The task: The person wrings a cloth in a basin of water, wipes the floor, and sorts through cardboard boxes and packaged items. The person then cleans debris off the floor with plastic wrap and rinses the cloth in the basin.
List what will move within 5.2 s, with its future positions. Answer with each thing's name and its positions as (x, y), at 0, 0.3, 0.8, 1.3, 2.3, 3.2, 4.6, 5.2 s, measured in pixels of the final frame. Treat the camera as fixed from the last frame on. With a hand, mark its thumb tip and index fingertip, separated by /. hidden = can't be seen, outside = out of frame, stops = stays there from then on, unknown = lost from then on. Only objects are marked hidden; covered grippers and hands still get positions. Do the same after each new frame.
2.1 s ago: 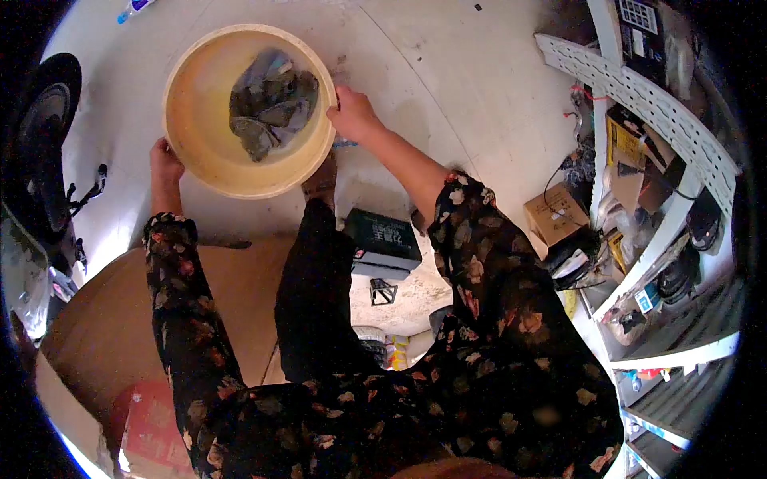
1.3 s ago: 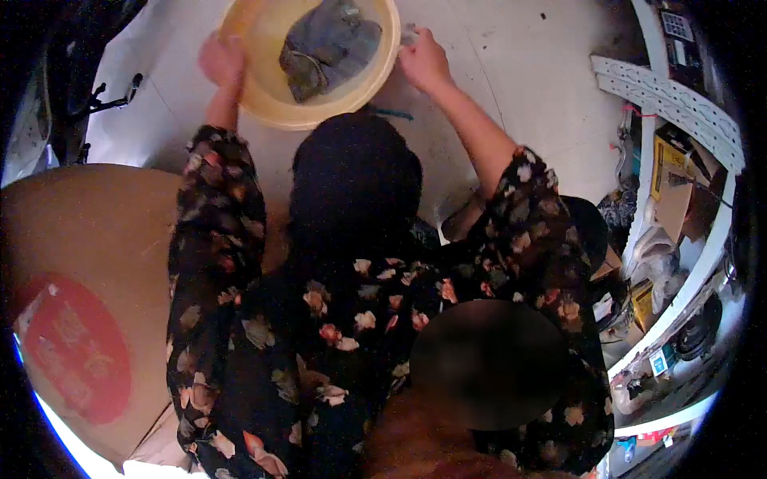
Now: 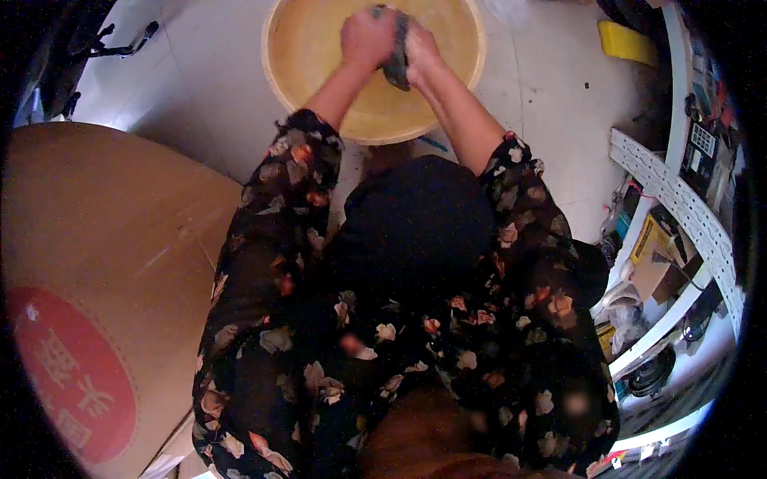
gray-green cloth: (394, 48) (390, 43) (418, 49) (392, 47) (395, 46) (405, 43) (431, 41) (393, 34)
left hand: (394, 12)/(382, 18) (356, 25)/(341, 12) (438, 75)/(427, 45) (378, 16)/(364, 22) (338, 10)/(328, 7) (403, 65)/(402, 41) (452, 60)/(444, 44) (353, 5)/(348, 6)
right hand: (400, 12)/(386, 21) (442, 27)/(427, 33) (429, 26)/(395, 31) (405, 15)/(383, 22) (447, 35)/(445, 23) (421, 21)/(392, 30) (434, 7)/(404, 9) (434, 23)/(414, 24)

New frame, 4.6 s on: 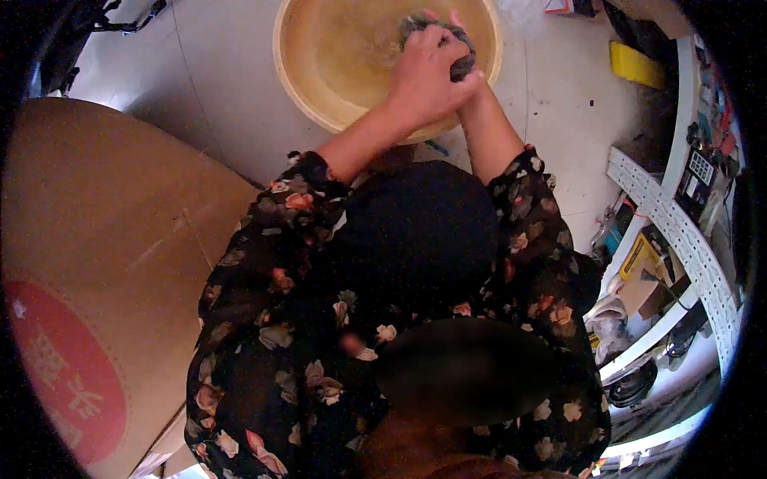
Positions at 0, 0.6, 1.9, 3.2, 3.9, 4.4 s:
gray-green cloth: (446, 48) (406, 36) (413, 32) (417, 37) (406, 30) (401, 26)
left hand: (472, 72)/(465, 54) (370, 3)/(364, 3) (369, 14)/(361, 6) (382, 35)/(377, 12) outside (356, 15)/outside
right hand: (455, 15)/(425, 14) (453, 30)/(431, 29) (467, 32)/(453, 35) (444, 41)/(457, 38) (395, 17)/outside outside

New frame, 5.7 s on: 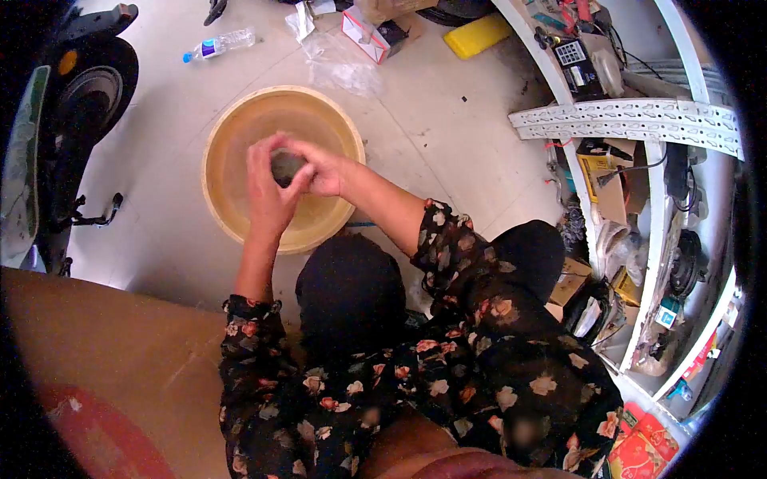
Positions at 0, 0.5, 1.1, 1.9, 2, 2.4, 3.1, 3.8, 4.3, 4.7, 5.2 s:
gray-green cloth: (286, 166) (267, 174) (310, 128) (535, 123) (567, 141) (585, 157) (523, 213) (492, 213) (490, 196) (520, 210) (416, 144)
left hand: (301, 162)/(281, 135) (244, 134)/(255, 133) (295, 120)/(305, 126) (582, 106)/(559, 75) (612, 151)/(593, 123) (611, 163)/(592, 131) (557, 168)/(554, 142) (261, 173)/(255, 171) (271, 170)/(267, 166) (265, 173)/(259, 171) (284, 176)/(278, 173)
right hand: (282, 135)/(268, 152) (256, 172)/(249, 178) (299, 167)/(317, 133) (546, 145)/(540, 125) (546, 157)/(554, 124) (593, 167)/(583, 157) (550, 219)/(549, 211) (482, 215)/(496, 211) (496, 203)/(506, 191) (516, 210)/(524, 214) (417, 145)/(417, 131)

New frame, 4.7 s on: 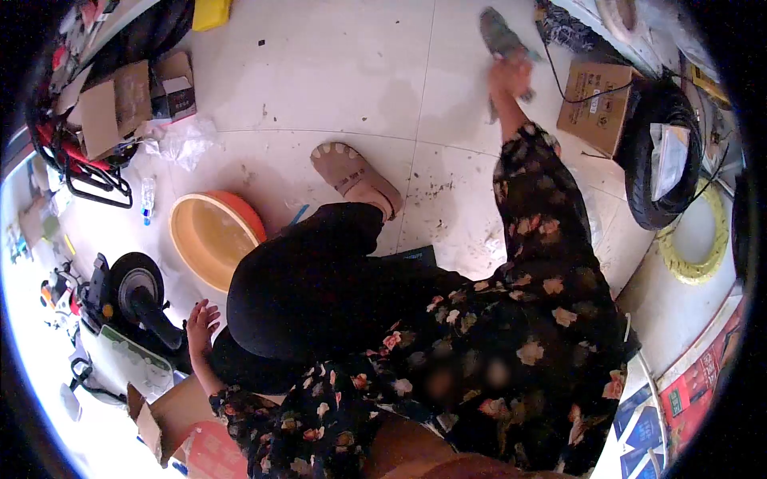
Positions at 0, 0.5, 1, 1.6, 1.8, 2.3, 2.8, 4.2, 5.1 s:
gray-green cloth: (505, 48) (297, 125) (424, 22) (290, 50) (368, 8) (262, 125) (347, 27) (435, 206) (487, 237)
right hand: (499, 52)/(518, 48) (298, 124)/(283, 116) (418, 23)/(438, 4) (301, 38)/(300, 20) (364, 6)/outside (258, 118)/(238, 124) (344, 31)/(347, 16) (451, 209)/(431, 213) (486, 234)/(485, 225)

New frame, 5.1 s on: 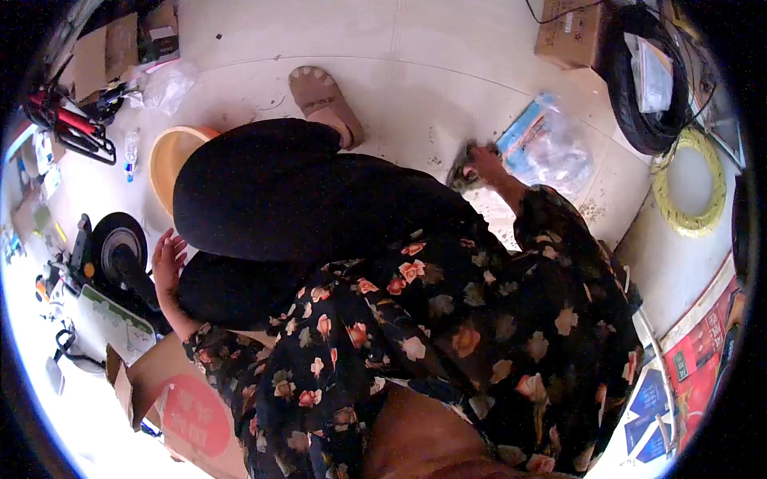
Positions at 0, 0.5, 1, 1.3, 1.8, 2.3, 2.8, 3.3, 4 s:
gray-green cloth: (470, 168) (467, 51) (396, 119) outside outside outside outside outside outside
left hand: (166, 238)/(172, 230) (163, 241)/(167, 230) (148, 273)/(152, 263) (155, 274)/(159, 263) (159, 269)/(166, 262) (157, 272)/(165, 265) (158, 274)/(165, 265) (161, 278)/(167, 270) (161, 285)/(168, 277)
right hand: (468, 164)/(467, 155) (469, 61)/(461, 43) (415, 110)/(391, 98) outside outside outside outside outside outside

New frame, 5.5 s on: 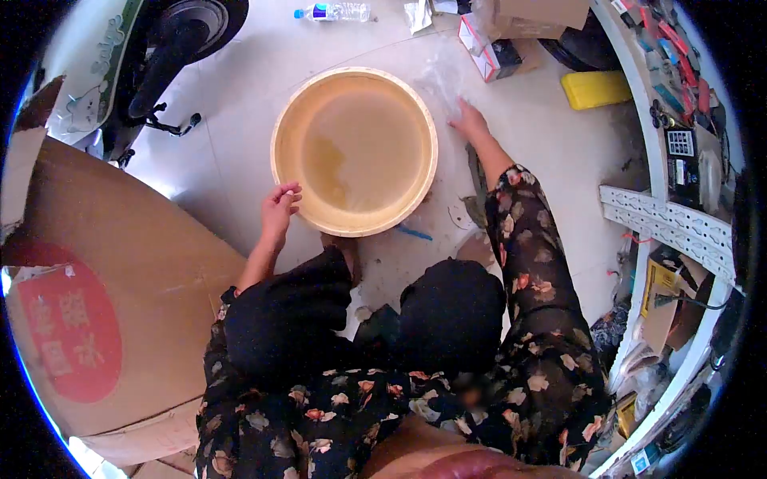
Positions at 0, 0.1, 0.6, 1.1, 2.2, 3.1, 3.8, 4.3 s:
clear plastic bag: (441, 81) (450, 93) (532, 178) (568, 248) (556, 288) (535, 321) (548, 326) (604, 314)
plastic bag with blue print: (486, 386) (486, 386) (486, 386) (486, 386) (492, 369) (501, 366) (527, 380) (563, 357)
left hand: (290, 193)/(297, 185) (291, 189)/(297, 182) (516, 239)/(535, 182) (587, 298)/(587, 284) (588, 328)/(586, 318) (525, 346)/(541, 329) (571, 326)/(581, 309) (619, 328)/(616, 305)
right hand: (454, 118)/(461, 94) (460, 126)/(465, 116) (550, 241)/(542, 237) (577, 366)/(581, 342) (459, 356)/(470, 348) (513, 416)/(517, 411) (561, 415)/(566, 413) (637, 373)/(640, 367)

